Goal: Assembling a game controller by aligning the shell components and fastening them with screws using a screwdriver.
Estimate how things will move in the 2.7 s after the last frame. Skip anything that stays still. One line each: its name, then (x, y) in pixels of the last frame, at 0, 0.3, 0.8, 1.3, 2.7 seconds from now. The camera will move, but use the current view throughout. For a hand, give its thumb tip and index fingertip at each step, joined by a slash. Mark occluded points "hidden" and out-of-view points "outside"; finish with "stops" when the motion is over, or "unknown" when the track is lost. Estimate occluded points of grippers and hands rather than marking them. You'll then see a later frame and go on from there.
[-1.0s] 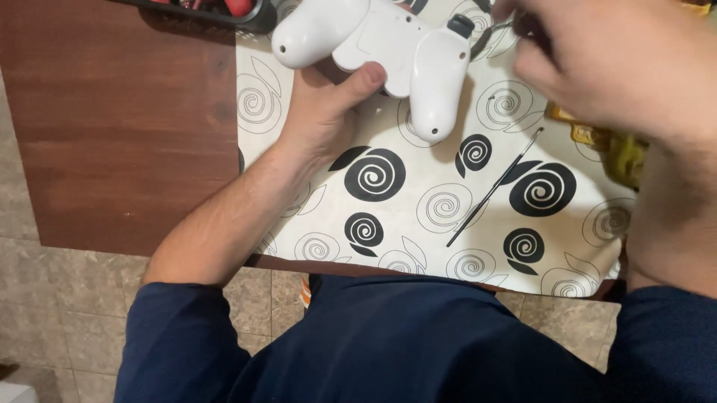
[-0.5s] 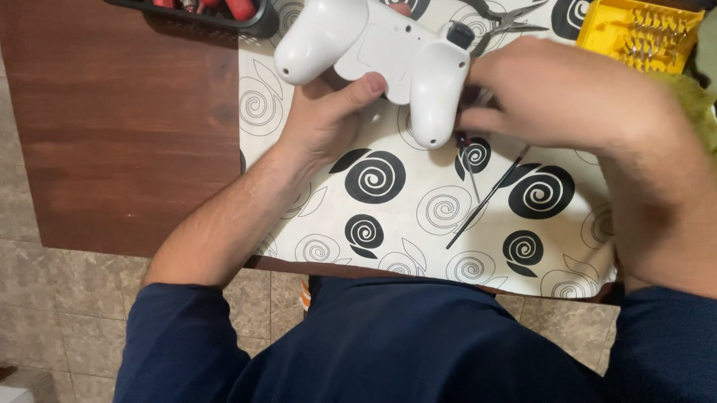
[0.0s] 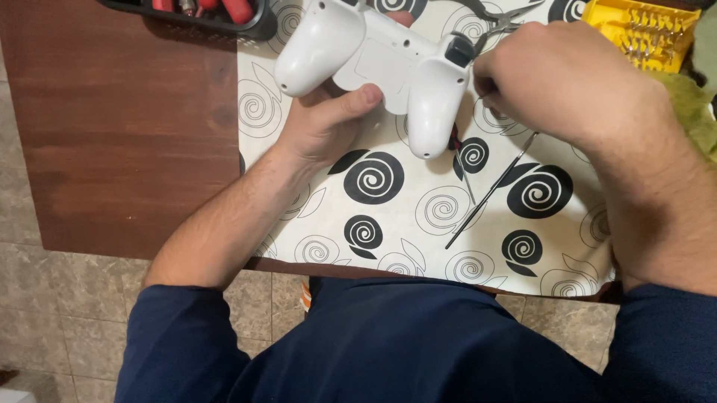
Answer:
white game controller: (381, 63) (380, 61) (379, 55) (376, 52) (419, 150)
left hand: (377, 93)/(395, 24) (379, 91)/(392, 24) (379, 86)/(390, 23) (376, 81)/(386, 19) (416, 173)/(415, 123)
right hand: (502, 94)/(503, 103) (495, 88)/(501, 91) (469, 69)/(479, 63) (474, 51)/(492, 43) (478, 218)/(480, 222)

